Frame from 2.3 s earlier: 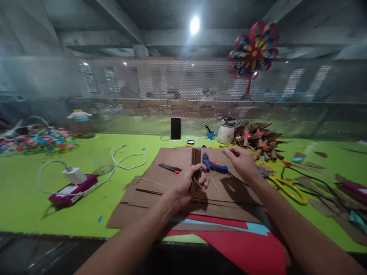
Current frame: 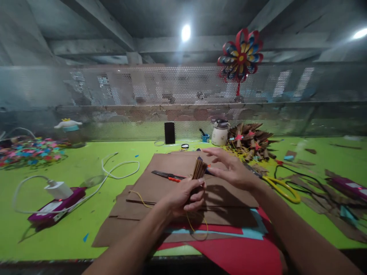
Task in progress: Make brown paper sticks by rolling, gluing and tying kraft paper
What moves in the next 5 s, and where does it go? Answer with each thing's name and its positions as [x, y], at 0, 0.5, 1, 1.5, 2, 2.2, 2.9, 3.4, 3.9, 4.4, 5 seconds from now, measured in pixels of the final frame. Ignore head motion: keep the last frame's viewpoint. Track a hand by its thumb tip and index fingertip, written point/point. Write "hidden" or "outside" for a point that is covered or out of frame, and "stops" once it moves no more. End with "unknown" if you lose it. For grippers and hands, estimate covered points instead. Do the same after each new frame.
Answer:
folded brown paper with yellow string: [197, 176] [205, 183] [201, 195] [203, 192] [203, 191] [203, 187] [182, 165] [181, 163] [184, 168] [191, 170] [192, 173]
blue hot glue gun: [207, 170] [207, 170] [207, 170] [207, 170] [207, 170] [207, 170] [207, 170] [214, 160] [222, 149] [223, 154] [221, 157]
left hand: [204, 180]/[205, 189] [212, 194]/[214, 203] [210, 189]/[219, 203] [203, 183]/[210, 196] [205, 184]/[209, 191] [205, 182]/[206, 188] [184, 167]/[185, 170] [181, 166]/[182, 168] [184, 168]/[187, 171] [191, 170]/[193, 177] [192, 172]/[193, 179]
right hand: [211, 170]/[204, 152] [213, 187]/[206, 174] [214, 182]/[211, 178] [215, 177]/[212, 173] [215, 176]/[208, 170] [215, 175]/[207, 164] [221, 153]/[219, 156] unknown

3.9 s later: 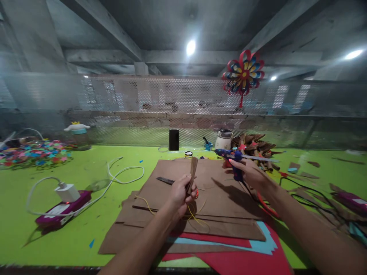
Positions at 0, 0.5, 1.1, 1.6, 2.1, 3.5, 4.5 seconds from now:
folded brown paper with yellow string: [192, 175] [199, 177] [200, 180] [212, 187] [213, 189] [213, 189] [217, 186]
blue hot glue gun: [233, 157] [236, 164] [233, 166] [237, 167] [230, 172] [243, 167] [243, 166]
left hand: [193, 175]/[195, 178] [199, 178]/[201, 184] [200, 179]/[201, 186] [212, 185]/[212, 193] [216, 189]/[214, 193] [213, 190]/[219, 195] [219, 189]/[221, 195]
right hand: [231, 162]/[225, 164] [234, 171]/[229, 180] [232, 174]/[228, 182] [225, 172]/[225, 175] [220, 179]/[224, 186] [230, 173]/[229, 169] [231, 173]/[231, 175]

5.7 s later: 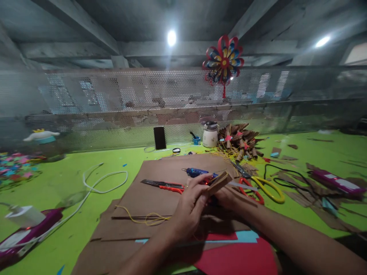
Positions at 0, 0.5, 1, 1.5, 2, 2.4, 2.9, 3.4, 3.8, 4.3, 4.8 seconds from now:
folded brown paper with yellow string: [216, 186] [233, 206] [208, 184] [177, 175] [178, 179] [180, 179] stops
blue hot glue gun: hidden hidden [199, 177] [222, 164] [211, 178] [209, 179] [211, 175] [213, 170] [214, 168] [213, 170] [210, 177]
left hand: [207, 196]/[217, 193] [218, 216]/[228, 215] [204, 193]/[212, 196] [180, 177]/[183, 180] [181, 180]/[184, 187] [184, 181]/[186, 186] [186, 181]/[188, 186] [188, 183]/[189, 185] [188, 184]/[189, 187] [186, 184]/[190, 184] [185, 183]/[189, 184]

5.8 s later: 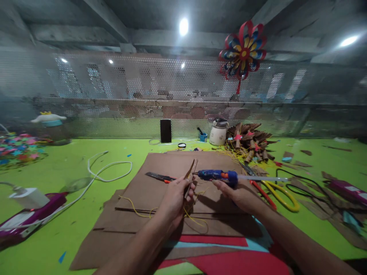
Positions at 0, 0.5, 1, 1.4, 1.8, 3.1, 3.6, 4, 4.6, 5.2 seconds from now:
blue hot glue gun: [221, 177] [221, 177] [228, 167] [223, 176] [226, 171] [232, 164] [236, 166] [227, 173] [232, 166] [230, 171]
right hand: [214, 182]/[218, 191] [215, 182]/[218, 191] [220, 172]/[225, 184] [216, 180]/[220, 191] [219, 174]/[222, 187] [228, 165]/[226, 177] [232, 167]/[226, 177] [222, 176]/[219, 187] [226, 168]/[223, 181] [223, 174]/[222, 184]

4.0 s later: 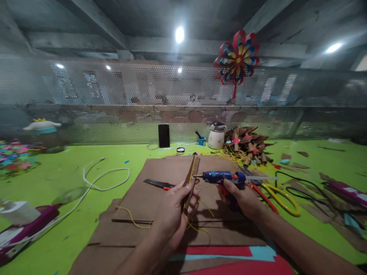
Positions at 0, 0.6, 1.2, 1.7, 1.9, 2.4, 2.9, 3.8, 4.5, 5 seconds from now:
blue hot glue gun: [228, 179] [232, 172] [231, 177] [239, 170] [234, 170] [233, 172] [232, 174] [231, 176] stops
right hand: [223, 181]/[221, 194] [227, 174]/[224, 186] [224, 180]/[223, 190] [231, 173]/[227, 183] [229, 174]/[226, 186] [227, 175]/[224, 185] [226, 178]/[223, 188] [224, 182]/[223, 192] stops

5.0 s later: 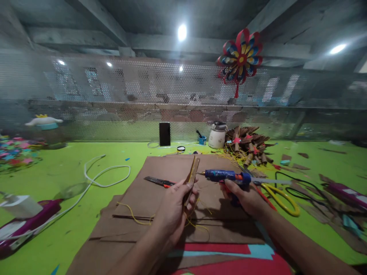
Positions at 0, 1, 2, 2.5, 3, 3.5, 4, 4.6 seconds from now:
folded brown paper with yellow string: [191, 181] [181, 177] [196, 183] [202, 186] [203, 185] stops
blue hot glue gun: [232, 177] [228, 163] [203, 165] stops
left hand: [194, 183]/[198, 180] [185, 180]/[187, 175] [199, 190]/[202, 186] [206, 194]/[208, 193] [205, 186]/[204, 196] stops
right hand: [223, 180]/[222, 191] [218, 165]/[221, 167] [201, 167]/[204, 151] [203, 176]/[204, 158] [204, 175]/[203, 164] [210, 169]/[205, 165] [204, 183]/[205, 160] [212, 170]/[207, 160]

